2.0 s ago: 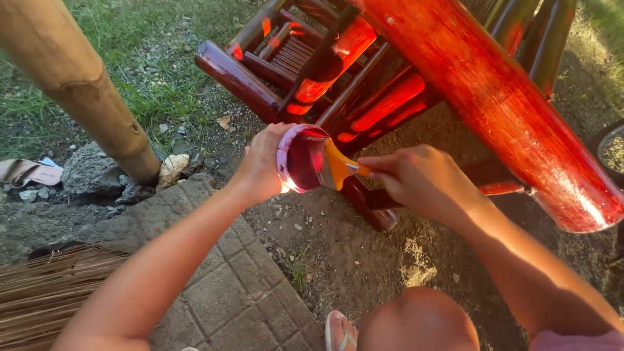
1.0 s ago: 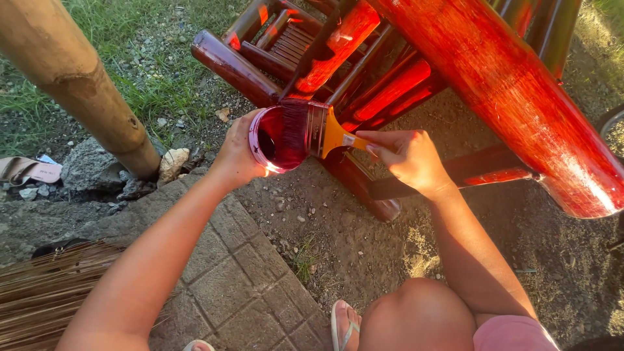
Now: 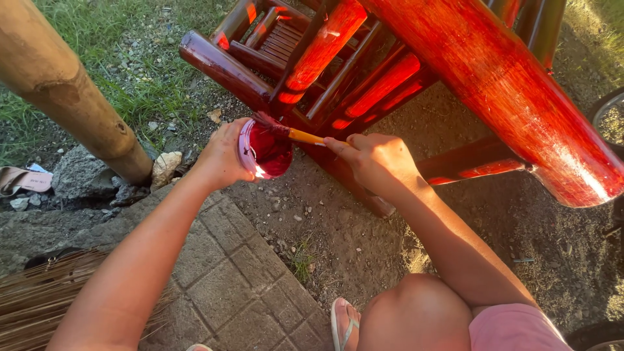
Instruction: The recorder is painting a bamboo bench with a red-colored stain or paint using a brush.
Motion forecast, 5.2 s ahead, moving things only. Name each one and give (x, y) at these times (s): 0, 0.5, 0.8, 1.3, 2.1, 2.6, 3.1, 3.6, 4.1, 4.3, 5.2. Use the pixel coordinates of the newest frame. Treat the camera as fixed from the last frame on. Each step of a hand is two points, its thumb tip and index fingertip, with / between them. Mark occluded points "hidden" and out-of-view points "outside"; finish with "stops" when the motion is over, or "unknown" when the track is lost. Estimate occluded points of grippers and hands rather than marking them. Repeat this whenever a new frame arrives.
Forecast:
pink paint cup: (265, 148) (299, 127) (295, 141) (289, 148) (284, 170) (306, 161) (278, 164) (277, 168) (282, 170) (283, 166) (275, 161)
paintbrush with orange handle: (301, 137) (355, 123) (390, 84) (341, 93) (364, 85) (346, 92) (323, 113) (327, 110) (371, 66) (336, 98) (362, 70)
left hand: (257, 181)/(251, 119) (301, 166)/(279, 102) (297, 181)/(279, 115) (290, 188)/(278, 124) (282, 202)/(276, 141) (308, 193)/(292, 134) (280, 200)/(264, 140) (279, 206)/(264, 142) (281, 204)/(267, 140) (283, 203)/(270, 138) (275, 199)/(260, 134)
right hand: (349, 157)/(325, 139) (372, 146)/(362, 137) (389, 114)/(376, 117) (349, 124)/(347, 117) (369, 117)/(369, 107) (348, 122)/(346, 115) (335, 134)/(329, 137) (338, 126)/(329, 125) (358, 104)/(361, 95) (332, 119)/(335, 113) (345, 107)/(356, 94)

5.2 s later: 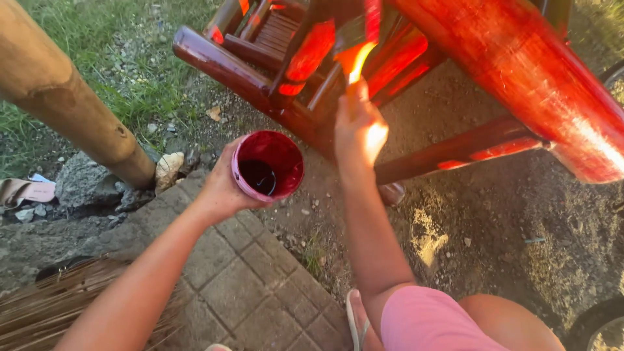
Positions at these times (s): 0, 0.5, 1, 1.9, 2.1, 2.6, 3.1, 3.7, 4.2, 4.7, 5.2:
pink paint cup: (267, 167) (261, 169) (258, 165) (249, 184) (246, 183) (253, 177) (243, 175) (238, 177) (240, 173) (234, 177) (252, 174)
paintbrush with orange handle: (355, 59) (346, 58) (362, 53) (316, 103) (309, 108) (376, 34) (332, 55) (298, 70) (333, 37) outside (291, 14)
left hand: (271, 207)/(250, 139) (267, 208)/(242, 141) (266, 207)/(241, 139) (255, 222)/(232, 154) (254, 223)/(229, 156) (258, 219)/(235, 148) (249, 219)/(225, 149) (243, 217)/(219, 146) (248, 216)/(221, 145) (244, 218)/(216, 148) (256, 218)/(235, 145)
right hand: (339, 101)/(350, 86) (335, 99)/(343, 81) (347, 97)/(354, 85) (314, 116)/(316, 113) (311, 120)/(313, 117) (363, 71)/(364, 69) (329, 90)/(329, 79) (300, 99)/(297, 95) (328, 79)/(326, 66) (278, 56)/(280, 27) (311, 76)/(323, 18)

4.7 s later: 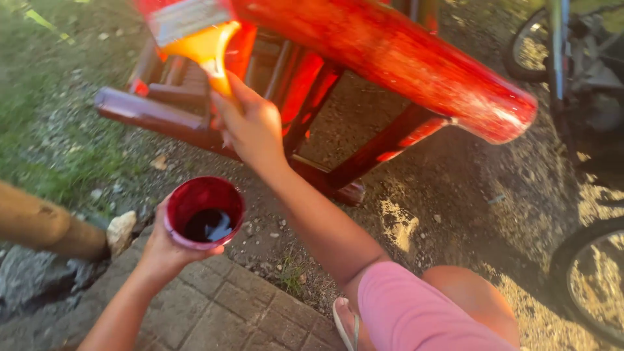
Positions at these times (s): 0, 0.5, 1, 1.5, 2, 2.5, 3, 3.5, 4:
pink paint cup: (205, 214) (222, 206) (218, 206) (217, 205) (317, 215) (418, 219) (443, 218) stops
paintbrush with orange handle: (203, 46) (218, 58) (296, 48) (215, 36) (409, 151) (542, 219) (498, 232) (489, 241) (515, 253)
left hand: (222, 250)/(183, 190) (233, 248)/(201, 183) (232, 245)/(200, 182) (231, 244)/(197, 180) (318, 255)/(308, 184) (414, 253)/(412, 193) (453, 250)/(455, 199) (439, 238)/(451, 202) (435, 240)/(448, 197)
right hand: (218, 94)/(216, 71) (250, 106)/(246, 56) (314, 112)/(307, 53) (250, 99)/(238, 46) (421, 192)/(423, 161) (574, 253)/(566, 222) (536, 261)/(520, 234) (521, 268)/(495, 246) (563, 286)/(522, 256)

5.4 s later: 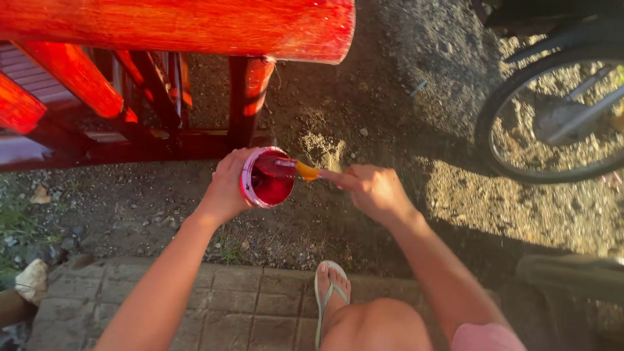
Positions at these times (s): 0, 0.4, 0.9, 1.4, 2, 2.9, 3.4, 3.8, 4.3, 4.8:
pink paint cup: (267, 177) (253, 187) (245, 186) (247, 196) (242, 203) (240, 210) (240, 214) (230, 214) (237, 189) (235, 191)
paintbrush with orange handle: (305, 171) (309, 180) (304, 170) (297, 112) (316, 101) (333, 137) (292, 108) (286, 132) (269, 148) (264, 142)
left hand: (268, 205)/(259, 151) (254, 215)/(250, 159) (244, 220)/(235, 165) (255, 227)/(238, 175) (247, 237)/(230, 184) (243, 243)/(229, 190) (242, 246)/(229, 193) (236, 246)/(219, 195) (252, 219)/(219, 173) (249, 221)/(217, 175)
right hand: (349, 186)/(320, 174) (351, 191)/(327, 182) (335, 185)/(319, 173) (315, 144)/(312, 136) (332, 136)/(324, 119) (340, 164)/(332, 157) (309, 140)/(304, 127) (301, 153)/(303, 142) (287, 169)/(285, 157) (281, 163)/(277, 148)

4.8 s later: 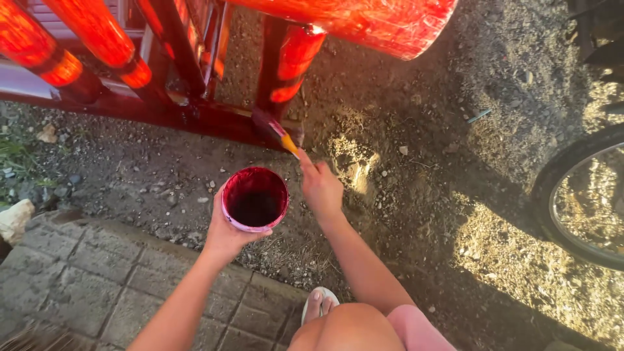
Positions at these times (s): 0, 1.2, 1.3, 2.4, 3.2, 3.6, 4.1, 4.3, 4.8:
pink paint cup: (254, 200) (249, 199) (248, 199) (244, 204) (241, 205) (240, 200) (244, 207) (246, 210) (256, 215)
paintbrush with orange handle: (287, 142) (281, 153) (286, 135) (294, 140) (294, 145) (287, 145) (293, 152) (297, 143) (343, 109)
left hand: (271, 235)/(234, 182) (266, 234)/(230, 180) (265, 233)/(229, 180) (262, 240)/(223, 188) (261, 238)/(221, 186) (261, 236)/(220, 184) (264, 241)/(221, 187) (266, 248)/(226, 191) (275, 258)/(239, 194)
right hand: (306, 166)/(301, 150) (294, 168)/(294, 158) (301, 157)/(303, 145) (308, 159)/(307, 150) (306, 146)/(314, 146) (305, 153)/(311, 153) (301, 152)/(309, 149) (313, 147)/(315, 141) (378, 141)/(363, 130)

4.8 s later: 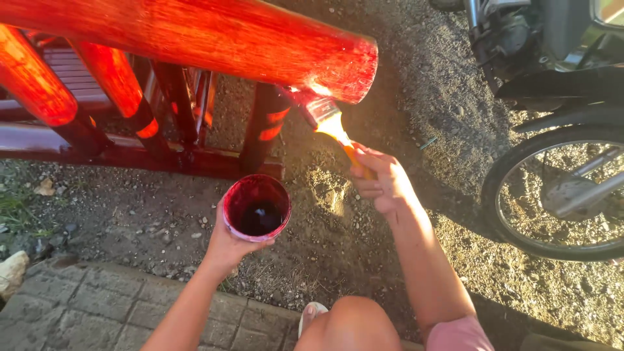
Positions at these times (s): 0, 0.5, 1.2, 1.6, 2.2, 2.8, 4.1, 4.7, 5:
pink paint cup: (256, 209) (281, 214) (307, 212) (292, 194) (313, 145) (290, 65) outside outside outside
paintbrush with orange handle: (331, 126) (362, 131) (377, 104) (349, 93) (312, 17) (365, 57) (326, 10) outside (307, 1)
left hand: (271, 245)/(243, 192) (301, 253)/(265, 196) (327, 249)/(285, 188) (312, 233)/(272, 175) (329, 193)/(289, 118) (330, 110)/(267, 40) outside outside outside
right hand: (358, 152)/(347, 143) (400, 167)/(385, 158) (404, 148)/(406, 116) (390, 136)/(391, 104) (350, 9)/(344, 11) (378, 52)/(388, 57) (345, 0)/(340, 12) outside outside/(327, 1)

